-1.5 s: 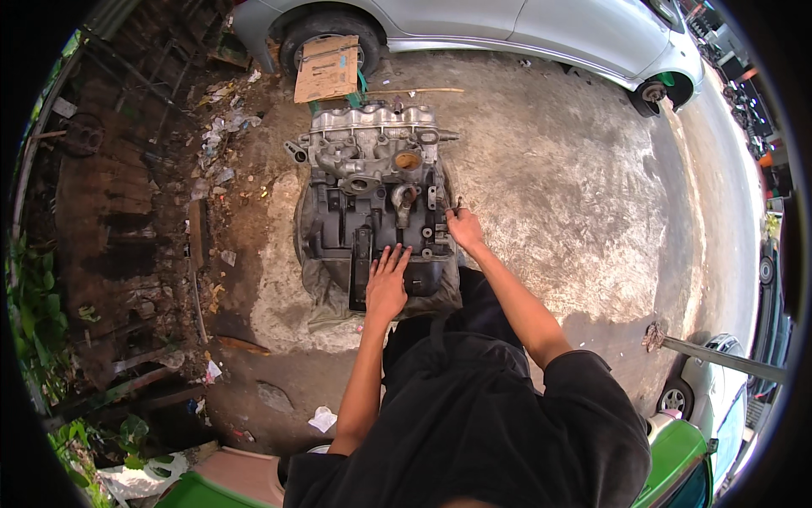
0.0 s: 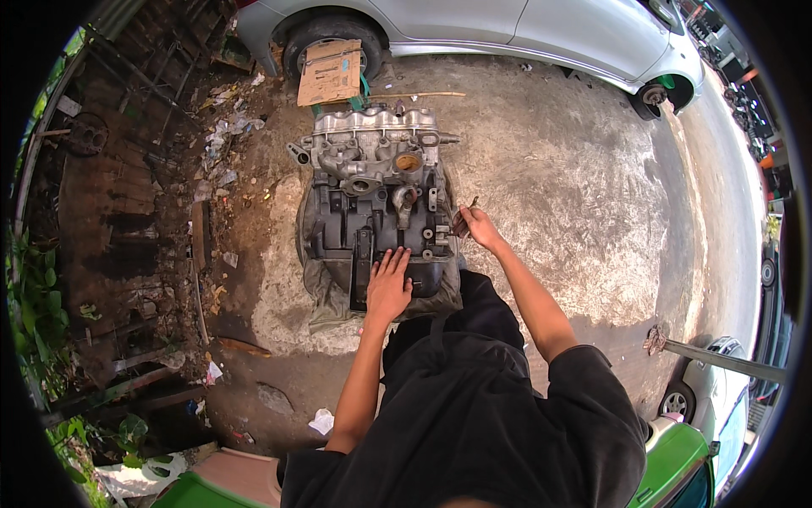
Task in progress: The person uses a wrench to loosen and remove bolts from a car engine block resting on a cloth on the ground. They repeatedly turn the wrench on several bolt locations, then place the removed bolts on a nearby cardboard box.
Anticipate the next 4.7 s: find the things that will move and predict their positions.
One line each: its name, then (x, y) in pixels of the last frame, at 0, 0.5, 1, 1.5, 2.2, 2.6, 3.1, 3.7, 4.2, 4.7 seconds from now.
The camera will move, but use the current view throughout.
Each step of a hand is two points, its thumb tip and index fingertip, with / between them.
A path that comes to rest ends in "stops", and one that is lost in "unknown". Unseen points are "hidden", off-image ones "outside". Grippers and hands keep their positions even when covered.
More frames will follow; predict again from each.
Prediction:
metal locking pliers (wrench): (466, 216) (459, 213) (456, 243) (480, 236) (468, 215) (457, 208) (458, 253) (477, 229) (469, 219) (460, 216)
right hand: (460, 205)/(456, 225) (451, 198)/(453, 217) (450, 248)/(450, 233) (476, 235)/(472, 230) (463, 202)/(467, 214) (449, 197)/(458, 204) (451, 254)/(454, 248) (473, 227)/(474, 227) (465, 210)/(465, 222) (455, 201)/(458, 216)

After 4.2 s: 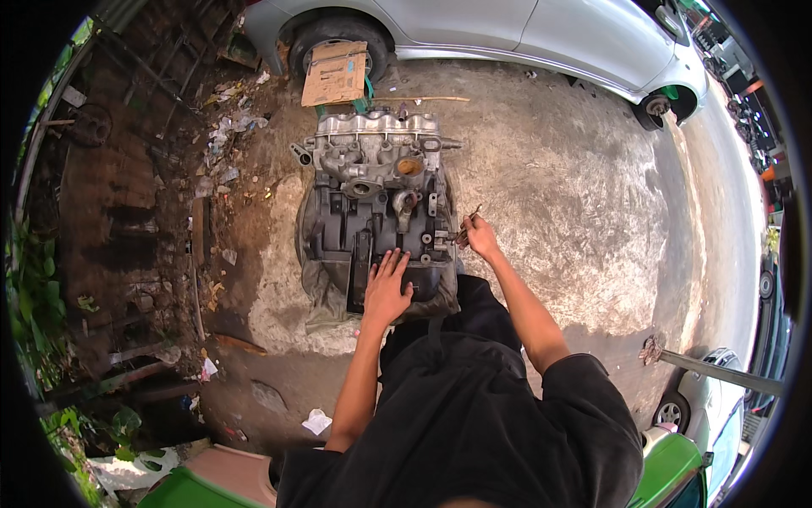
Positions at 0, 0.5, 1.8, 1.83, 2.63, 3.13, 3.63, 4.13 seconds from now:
metal locking pliers (wrench): (468, 225) (460, 222) (470, 233) (470, 231) (458, 220) (455, 218) (451, 214) (453, 211)
left hand: (408, 285)/(405, 252) (415, 265)/(413, 227) stops
right hand: (465, 216)/(464, 228) (455, 207)/(457, 221) (467, 230)/(464, 235) (467, 228)/(465, 233) (451, 208)/(458, 220) (449, 204)/(453, 216) (441, 208)/(451, 207) (446, 206)/(454, 204)

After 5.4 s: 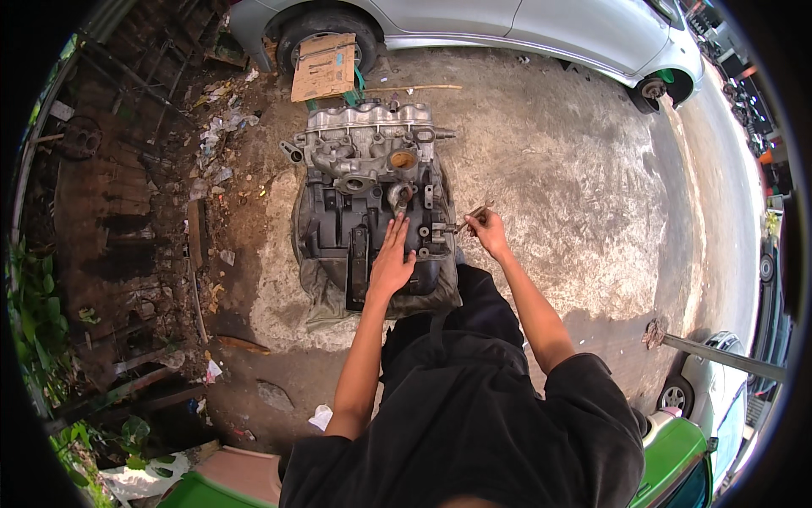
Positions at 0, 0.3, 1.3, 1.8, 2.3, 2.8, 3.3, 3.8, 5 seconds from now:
metal locking pliers (wrench): (472, 217) (467, 215) (452, 213) (453, 244) (478, 224) (467, 219) (457, 219) (453, 220) (481, 226)
right hand: (465, 217)/(468, 221) (461, 210)/(461, 219) (441, 207)/(450, 208) (447, 252)/(448, 243) (471, 224)/(474, 221) (467, 207)/(465, 216) (452, 207)/(450, 214) (444, 208)/(445, 218) (474, 225)/(473, 227)

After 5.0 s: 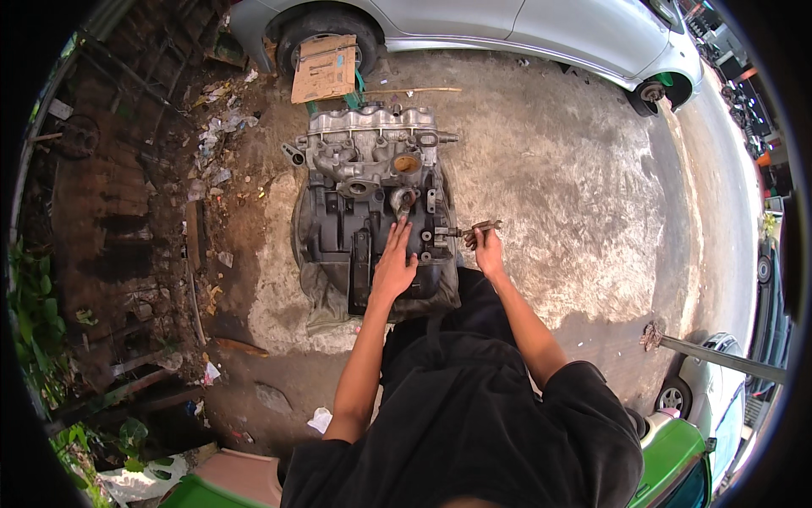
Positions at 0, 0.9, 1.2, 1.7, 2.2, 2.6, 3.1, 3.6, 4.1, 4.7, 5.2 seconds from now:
metal locking pliers (wrench): (482, 230) (454, 222) (452, 221) (453, 220) (460, 251) (477, 238) (474, 220) (464, 226) (461, 228) (452, 222) (456, 211)
right hand: (475, 229)/(474, 231) (447, 210)/(452, 224) (446, 215)/(453, 216) (448, 213)/(453, 217) (456, 250)/(460, 239) (467, 238)/(469, 231) (468, 216)/(465, 223) (459, 210)/(458, 216) (456, 213)/(452, 218) (444, 218)/(444, 225) (443, 211)/(454, 219)

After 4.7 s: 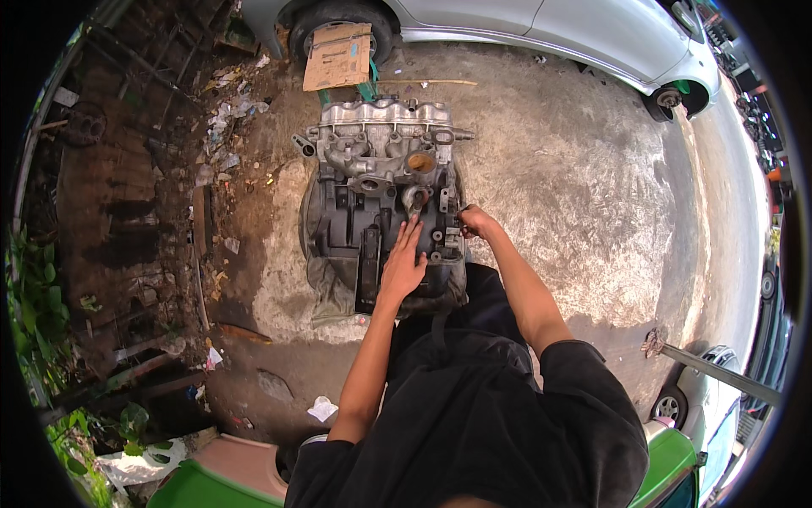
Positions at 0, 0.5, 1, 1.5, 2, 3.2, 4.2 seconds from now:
metal locking pliers (wrench): (463, 220) (468, 209) (472, 246) (490, 229) (486, 221) (465, 222) (462, 244)
right hand: (455, 215)/(455, 222) (455, 209)/(465, 217) (467, 245)/(470, 240) (475, 228)/(476, 224) (479, 218)/(484, 218) (452, 217)/(456, 223) (456, 246)/(462, 237)

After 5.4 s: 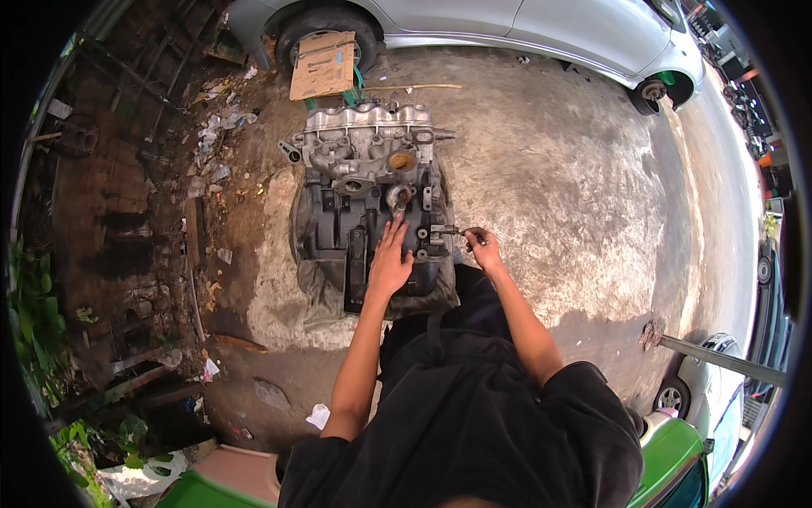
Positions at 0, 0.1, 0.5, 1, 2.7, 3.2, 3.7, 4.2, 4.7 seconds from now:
metal locking pliers (wrench): (473, 239) (476, 241) (481, 241) (513, 216) (438, 40) (390, 25) (348, 25) (331, 66) (333, 62)
small dark engine bolt: (455, 231) (456, 233) (461, 237) (490, 220) (406, 57) (369, 54) (323, 51) (321, 85) (323, 88)
left hand: (407, 253)/(406, 220) (406, 252)/(405, 221) (407, 250)/(408, 230) (483, 223)/(480, 218) (412, 52)/(408, 56) (373, 49)/(372, 56) (326, 48)/(325, 52) (322, 82)/(323, 85) (324, 87)/(325, 90)
right hand: (463, 232)/(462, 234) (464, 235)/(464, 236) (468, 237)/(468, 238) (503, 214)/(500, 213) (431, 44)/(426, 45) (382, 28)/(381, 33) (341, 29)/(341, 31) (329, 69)/(324, 69) (330, 64)/(324, 65)

